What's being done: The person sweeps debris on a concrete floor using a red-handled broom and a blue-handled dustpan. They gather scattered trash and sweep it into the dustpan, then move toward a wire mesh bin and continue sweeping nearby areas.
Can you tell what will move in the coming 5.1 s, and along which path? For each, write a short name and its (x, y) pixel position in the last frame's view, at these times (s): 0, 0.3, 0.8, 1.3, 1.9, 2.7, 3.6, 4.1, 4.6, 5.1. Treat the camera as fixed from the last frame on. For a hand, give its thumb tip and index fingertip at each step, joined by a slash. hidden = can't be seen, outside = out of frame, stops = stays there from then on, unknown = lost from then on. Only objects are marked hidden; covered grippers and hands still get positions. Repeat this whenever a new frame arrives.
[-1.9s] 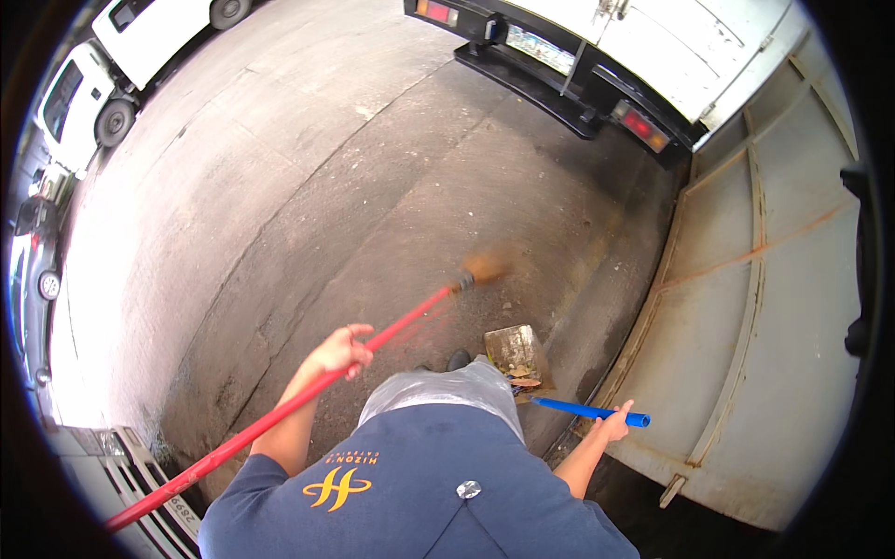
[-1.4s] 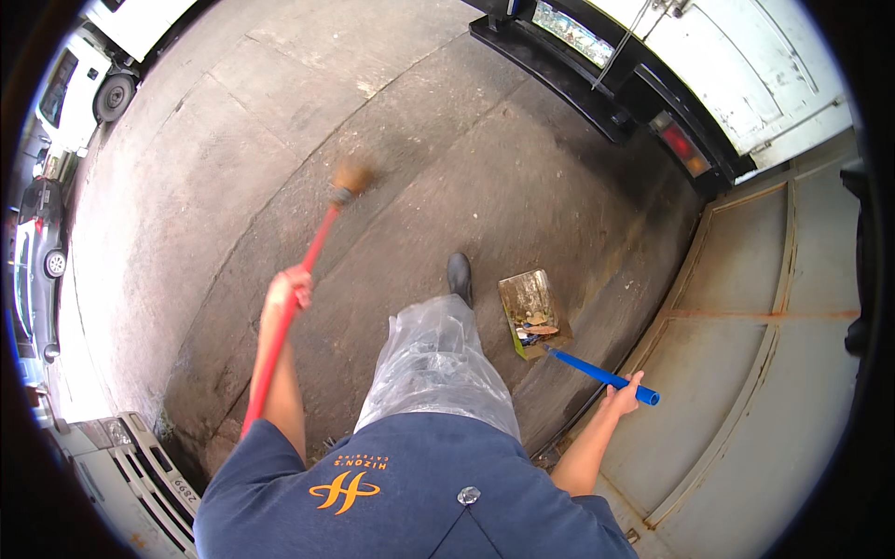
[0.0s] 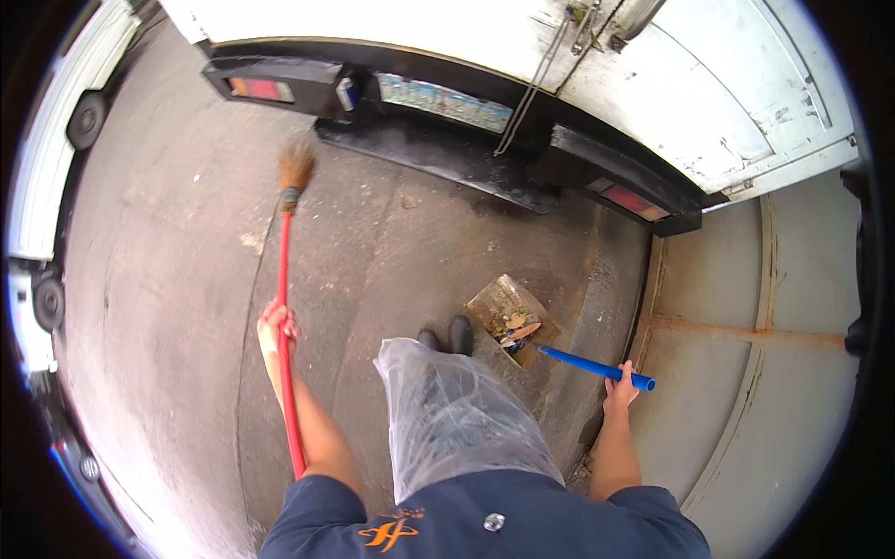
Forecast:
red-handled broom: (282, 286) (369, 246) (339, 264) (412, 312) (472, 317) (441, 410) (422, 389) (410, 415) (434, 429) (415, 431)
blue-handled dustpan: (515, 324) (513, 315) (525, 321) (543, 336) (582, 370) (588, 383) (579, 393) (559, 404) (546, 428) (553, 444)
left hand: (284, 306)/(283, 295) (369, 258)/(370, 248) (315, 303)/(321, 281) (376, 355)/(384, 325) (443, 353)/(443, 320) (421, 437)/(419, 415) (385, 424)/(387, 393) (371, 444)/(380, 414) (406, 449)/(417, 425) (389, 449)/(393, 428)
right hand: (628, 362)/(626, 366) (623, 370)/(623, 373) (610, 368)/(612, 371) (626, 415)/(622, 418) (614, 401)/(612, 406) (610, 411)/(614, 411) (602, 420)/(607, 419) (598, 445)/(604, 444) (577, 442)/(580, 444) (569, 457)/(571, 454)

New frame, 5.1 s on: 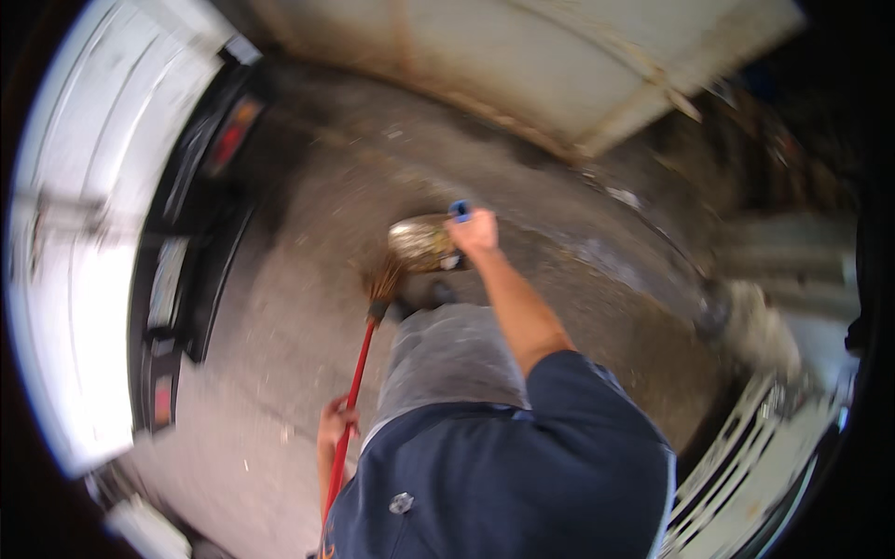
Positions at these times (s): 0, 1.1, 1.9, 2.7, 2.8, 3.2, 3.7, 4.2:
red-handled broom: (357, 380) (306, 311) (515, 276) (712, 260) (720, 255) (737, 193) (727, 145) (700, 147)
blue-handled dustpan: (428, 242) (477, 292) (593, 397) (688, 367) (697, 351) (739, 274) (755, 177) (720, 106)
left hand: (354, 411)/(350, 397) (274, 356)/(277, 327) (484, 287)/(490, 258) (708, 266)/(703, 253) (718, 263)/(711, 249) (736, 205)/(728, 195) (730, 163)/(720, 153) (709, 152)/(696, 149)
right hand: (454, 224)/(460, 216) (557, 302)/(560, 307) (587, 471)/(581, 469) (688, 452)/(676, 453) (705, 435)/(694, 434) (766, 349)/(757, 352) (800, 218)/(795, 223) (767, 101)/(764, 107)

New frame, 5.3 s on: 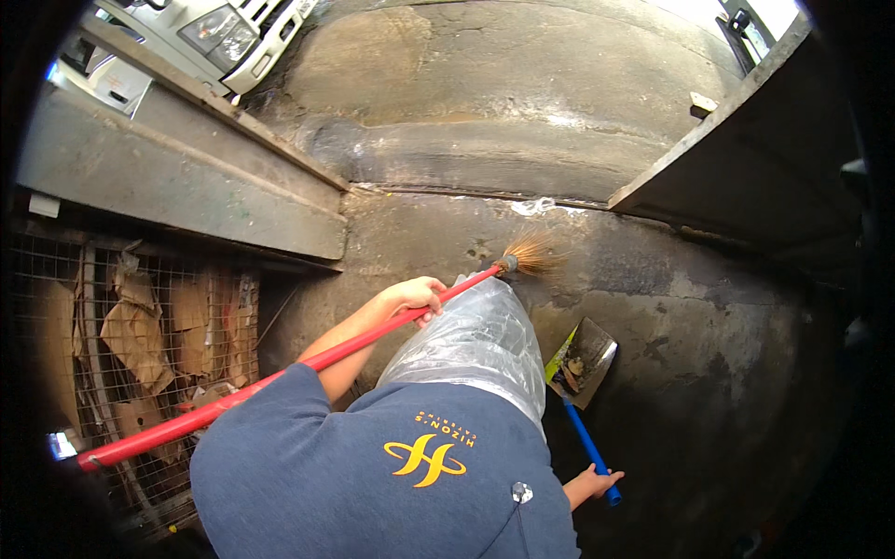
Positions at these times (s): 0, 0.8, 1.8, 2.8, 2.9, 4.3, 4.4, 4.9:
red-handled broom: (445, 296) (285, 257) (343, 286) (362, 275) (372, 281) (444, 239) (453, 235) (479, 214)
blue-handled dustpan: (578, 370) (536, 379) (542, 442) (519, 390) (518, 389) (553, 386) stops
left hand: (444, 313)/(448, 294) (280, 282)/(284, 265) (331, 308)/(338, 294) (347, 288)/(354, 278) (358, 294)/(366, 285) (416, 259)/(425, 242) (435, 251)/(439, 237) (453, 227)/(464, 212)
right hand: (626, 469)/(613, 472) (582, 477)/(576, 474) (589, 463)/(584, 467) (574, 475)/(573, 479) (574, 473)/(573, 477) (575, 472)/(574, 474) (575, 473)/(572, 475) (563, 488)/(559, 490)

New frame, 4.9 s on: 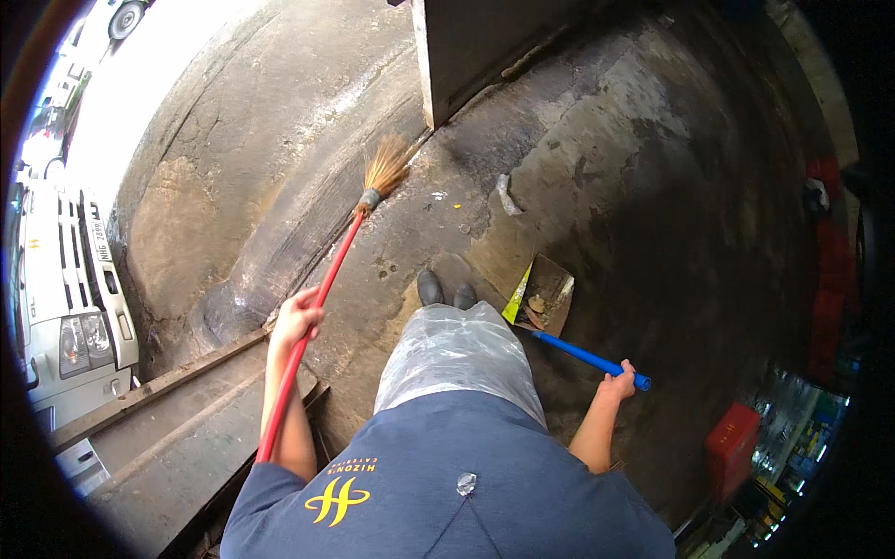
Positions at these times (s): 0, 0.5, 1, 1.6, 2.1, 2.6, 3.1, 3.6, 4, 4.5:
red-handled broom: (329, 279) (350, 255) (393, 286) (436, 346) (448, 337) (503, 347) (504, 365) (404, 347) (472, 415) (431, 437)
blue-handled dustpan: (540, 302) (550, 303) (548, 313) (572, 313) (581, 316) (596, 320) (607, 330) (589, 323) (572, 332) (568, 347)
crumpled clear plastic scrap: (506, 196) (506, 196) (508, 246) (530, 262) (530, 262) (585, 320) (590, 328) (589, 325) (576, 334) (571, 347)
left hand: (322, 313)/(320, 290) (325, 292)/(330, 269) (375, 313)/(381, 289) (426, 371)/(424, 357) (438, 364)/(437, 346) (460, 388)/(470, 368) (486, 390)/(487, 368) (405, 375)/(396, 354) (470, 439)/(460, 418) (435, 458)/(429, 447)
right hand: (628, 360)/(629, 363) (620, 379)/(626, 378) (644, 379)/(652, 377) (634, 350)/(644, 344) (629, 332)/(636, 329) (628, 331)/(633, 332) (635, 333)/(639, 336) (660, 360)/(668, 356) (644, 342)/(651, 335) (637, 365)/(643, 359)

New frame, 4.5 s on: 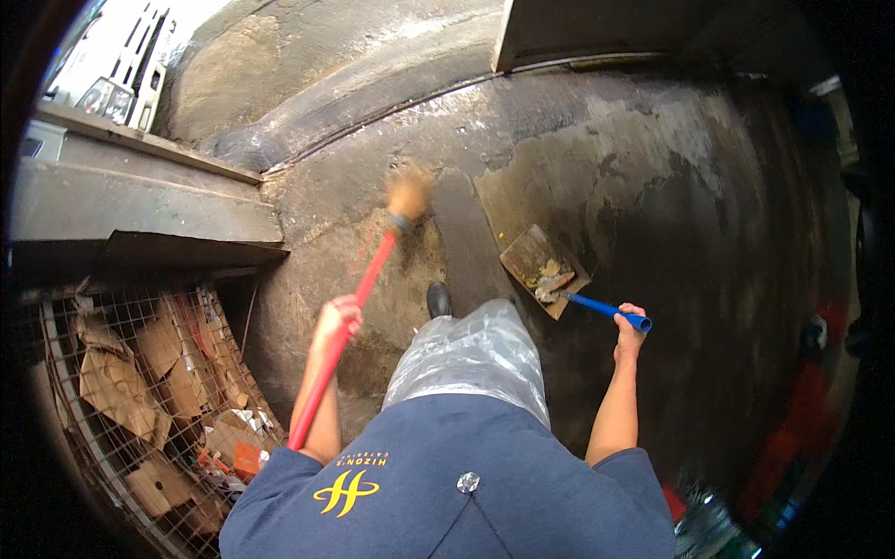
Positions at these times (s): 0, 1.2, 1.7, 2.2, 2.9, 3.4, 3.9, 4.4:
red-handled broom: (366, 284) (419, 390) (284, 404) (310, 404) (382, 425) (448, 481) (500, 524) outside
blue-handled dustpan: (548, 277) (541, 277) (485, 249) (429, 245) (423, 250) (431, 254) (415, 285) (415, 285)
crumpled clear plastic scrap: (550, 286) (547, 287) (493, 256) (442, 247) (439, 247) hidden hidden hidden
left hand: (357, 309)/(357, 299) (429, 420)/(416, 393) (293, 410)/(288, 399) (319, 425)/(314, 403) (392, 432)/(387, 423) (436, 486)/(437, 477) (490, 545)/(483, 536) outside
right hand: (618, 318)/(627, 312) (633, 267)/(634, 270) (575, 242)/(580, 239) (479, 203)/(481, 196) (445, 209)/(447, 200) (436, 203)/(434, 187) (423, 334)/(412, 322) (500, 505)/(493, 505)

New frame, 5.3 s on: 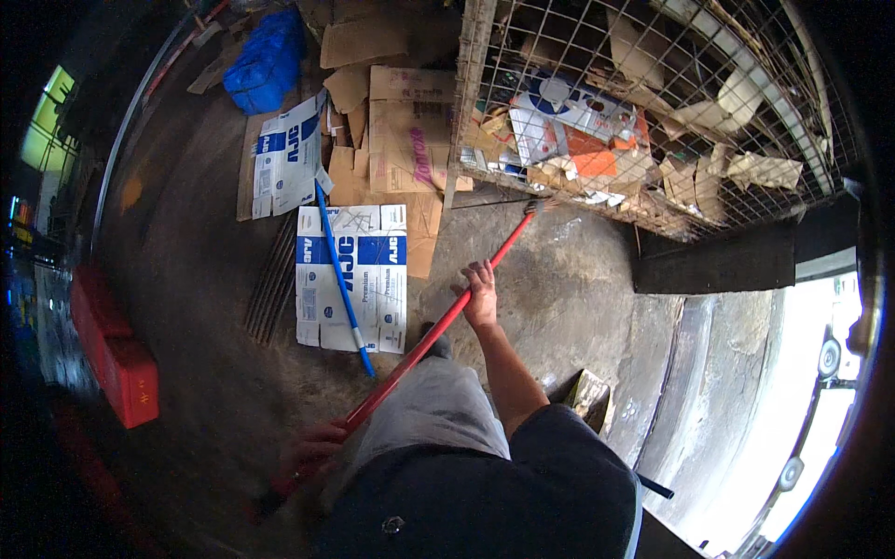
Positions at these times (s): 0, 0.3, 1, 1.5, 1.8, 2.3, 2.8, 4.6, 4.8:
red-handled broom: (450, 316) (416, 360) (393, 427) (403, 478) (442, 519) (494, 456) (538, 380) (473, 525) (451, 529)
left hand: (350, 422)/(349, 407) (244, 528)/(242, 516) outside/(315, 551) outside outside outside (542, 474)/(536, 473) unknown
right hand: (462, 288)/(465, 274) (424, 342)/(428, 332) (408, 387)/(415, 380) (436, 411)/(439, 407) (459, 445)/(468, 440) (510, 403)/(513, 399) (549, 329)/(543, 321) (444, 557)/(440, 546) (423, 501)/(421, 492)

